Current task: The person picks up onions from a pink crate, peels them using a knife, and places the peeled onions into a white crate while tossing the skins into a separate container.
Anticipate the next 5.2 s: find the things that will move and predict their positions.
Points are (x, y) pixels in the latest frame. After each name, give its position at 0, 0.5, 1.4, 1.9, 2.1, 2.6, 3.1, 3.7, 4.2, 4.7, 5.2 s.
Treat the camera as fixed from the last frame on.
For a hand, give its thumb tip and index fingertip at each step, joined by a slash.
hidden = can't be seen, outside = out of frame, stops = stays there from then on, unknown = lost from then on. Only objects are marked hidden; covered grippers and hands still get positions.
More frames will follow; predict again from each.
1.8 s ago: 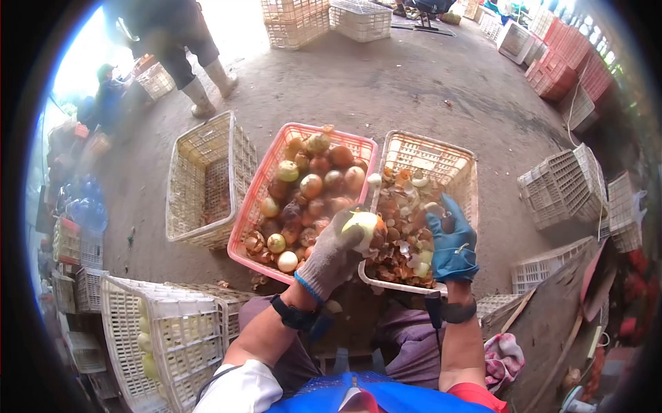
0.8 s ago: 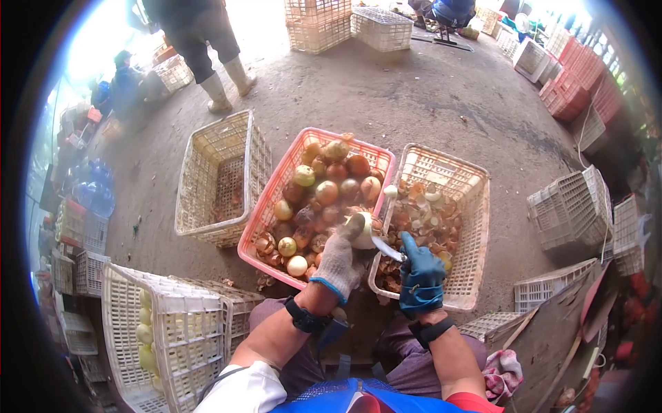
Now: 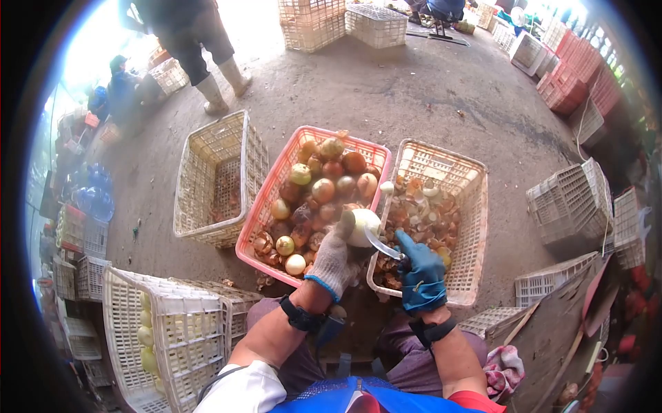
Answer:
curved knife: (383, 247) (415, 232) (423, 227) (439, 215) (439, 213) (450, 221) (449, 228) (406, 255) (392, 251) (391, 255) (389, 246)
pale peeled onion: (362, 227) (366, 232) (316, 232) hidden hidden hidden hidden hidden hidden hidden hidden
onion: hidden hidden hidden (317, 277) (317, 277) (323, 257) (332, 248) (366, 239) (348, 233) (351, 239) (349, 233)
left hand: (340, 213)/(363, 214) (378, 235)/(360, 205) (309, 221)/(312, 196) (116, 324)/(98, 317) (147, 268)/(136, 255) (324, 254)/(314, 253) (341, 250)/(335, 253) (380, 255)/(373, 222) (348, 227)/(362, 223) (354, 236)/(364, 236) (352, 233)/(358, 219)
right hand: (406, 257)/(399, 234) (401, 254)/(402, 244) (420, 235)/(417, 228) (414, 240)/(410, 231) (414, 240)/(412, 230) (424, 240)/(423, 232) (424, 241)/(424, 233) (406, 258)/(404, 244) (394, 261)/(392, 248) (395, 263)/(390, 252) (394, 261)/(389, 258)

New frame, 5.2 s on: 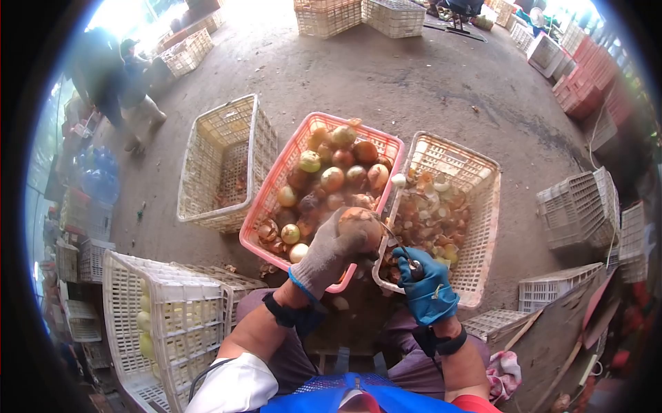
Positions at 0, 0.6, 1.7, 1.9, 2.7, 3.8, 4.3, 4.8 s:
curved knife: (398, 244) (397, 253) (404, 254) (407, 253) (414, 238) (382, 246) (445, 240) (477, 229)
onion: (359, 229) (361, 234) (375, 245) (376, 245) (389, 258) (372, 242) (376, 240) (375, 248)
left hand: (362, 230)/(368, 214) (369, 245)/(369, 220) (371, 238)/(379, 228) (377, 252)/(384, 234) (402, 262)/(402, 252) (375, 228)/(389, 234) (381, 229)/(390, 227) (382, 243)/(384, 217)
right hand: (404, 260)/(397, 256) (402, 261)/(396, 257) (425, 260)/(423, 249) (426, 258)/(424, 245) (407, 267)/(412, 244) (394, 259)/(394, 244) (414, 251)/(409, 245) (464, 236)/(473, 221)

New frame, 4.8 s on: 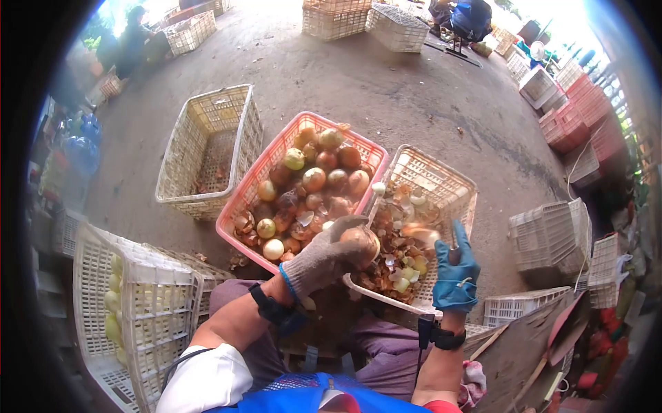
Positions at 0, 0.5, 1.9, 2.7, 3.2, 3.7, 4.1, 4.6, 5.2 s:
curved knife: (453, 240) (369, 256) (366, 269) (415, 248) (372, 260) (385, 241) (408, 230) (437, 228) (408, 240)
onion: (359, 246) (363, 252) (375, 267) (362, 235) (342, 209) (360, 220) (361, 222) (378, 245) (364, 228)
left hand: (366, 242)/(368, 218) (370, 268)/(365, 226) (384, 291)/(380, 229) (370, 260)/(363, 200) (354, 225)/(344, 191) (375, 240)/(359, 200) (374, 239)/(358, 203) (378, 258)/(379, 222) (368, 247)/(364, 208)
right hand: (440, 245)/(450, 232) (392, 265)/(389, 247) (400, 278)/(395, 253) (400, 264)/(394, 259) (382, 287)/(381, 281) (404, 263)/(405, 240) (385, 255)/(383, 251) (397, 247)/(400, 235) (402, 254)/(404, 237)

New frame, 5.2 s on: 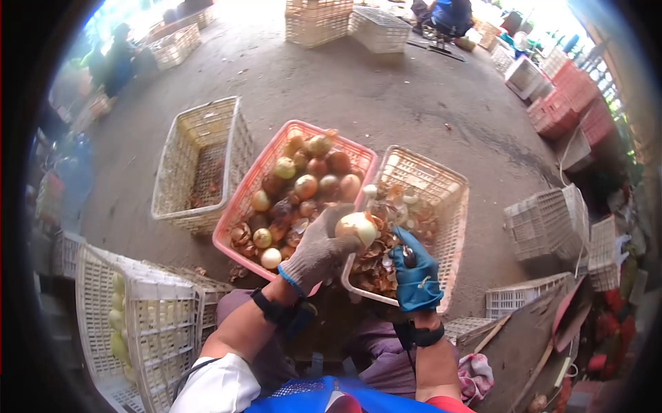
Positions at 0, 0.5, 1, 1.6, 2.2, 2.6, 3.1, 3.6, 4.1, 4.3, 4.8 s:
curved knife: (401, 240) (381, 248) (381, 245) (396, 225) (399, 229) (417, 221) (403, 235) (373, 237) (392, 231) (410, 217) (411, 225)
onion: (356, 231) (352, 226) (354, 227) (361, 246) (370, 249) (361, 243) (348, 229) (342, 215) (346, 217) (357, 231) (362, 252)
left hand: (361, 249)/(355, 212) (362, 248)/(346, 199) (370, 246)/(344, 198) (373, 268)/(360, 221) (382, 267)/(365, 225) (366, 256)/(360, 221) (339, 234)/(349, 209) (330, 224)/(341, 193) (335, 224)/(345, 198) (349, 235)/(357, 213) (367, 254)/(361, 231)
right hand: (396, 253)/(396, 236) (395, 258)/(391, 242) (399, 256)/(399, 239) (382, 253)/(386, 241) (391, 248)/(395, 248) (402, 242)/(406, 243) (394, 249)/(397, 235) (382, 254)/(385, 233) (372, 268)/(362, 267) (386, 243)/(386, 233) (387, 243)/(387, 245)

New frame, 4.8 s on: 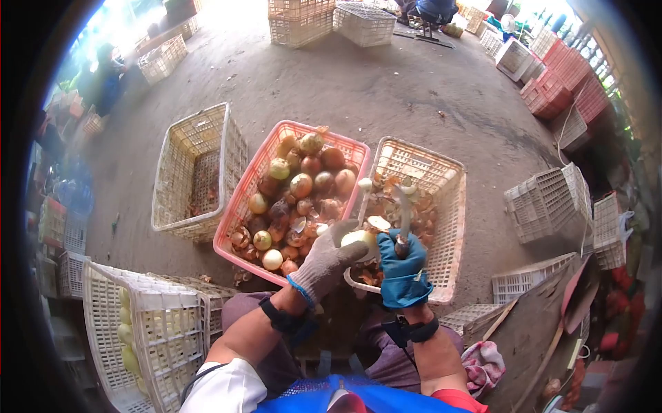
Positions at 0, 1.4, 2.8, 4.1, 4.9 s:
curved knife: (404, 215) (379, 235) (416, 216) (356, 247) (372, 236)
onion: (358, 246) (345, 224) (359, 245) (335, 224) (351, 241)
left hand: (362, 247)/(356, 225) (358, 236)/(335, 196) (368, 249)/(362, 228) (342, 225)/(331, 204) (360, 248)/(352, 219)
right hand: (381, 235)/(382, 237) (361, 264)/(355, 262) (388, 238)/(385, 237) (360, 257)/(362, 234) (370, 254)/(371, 232)

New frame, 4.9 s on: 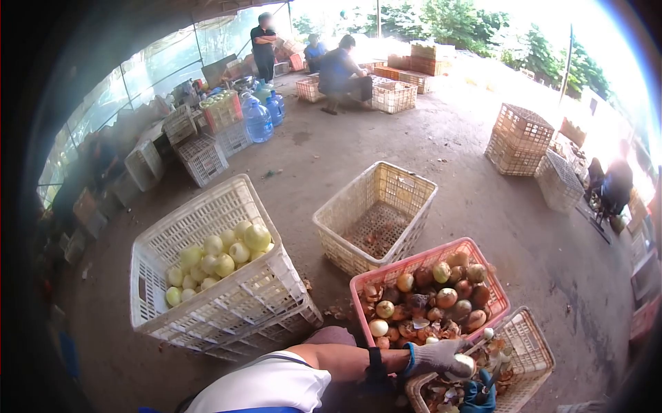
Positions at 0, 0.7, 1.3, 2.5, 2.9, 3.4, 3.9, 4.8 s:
curved knife: (482, 374) (487, 369) (480, 379) (474, 376) (474, 375) (487, 375) (474, 374) (512, 392)
onion: (461, 367) (461, 372) (469, 350) (469, 350) (469, 353) (462, 351) (456, 378) (464, 372)
left hand: (466, 376)/(472, 353) (462, 396)/(473, 369) (472, 343)/(480, 336) (474, 352)/(476, 334) (475, 351)/(478, 341) (467, 357)/(465, 336) (461, 390)/(464, 366) (460, 390)/(478, 354)
right hand: (471, 384)/(482, 371) (471, 387)/(473, 379) (470, 383)/(485, 372) (465, 381)/(475, 370) (475, 382)/(488, 376) (469, 383)/(474, 377) (466, 390)/(475, 377) (504, 396)/(515, 388)

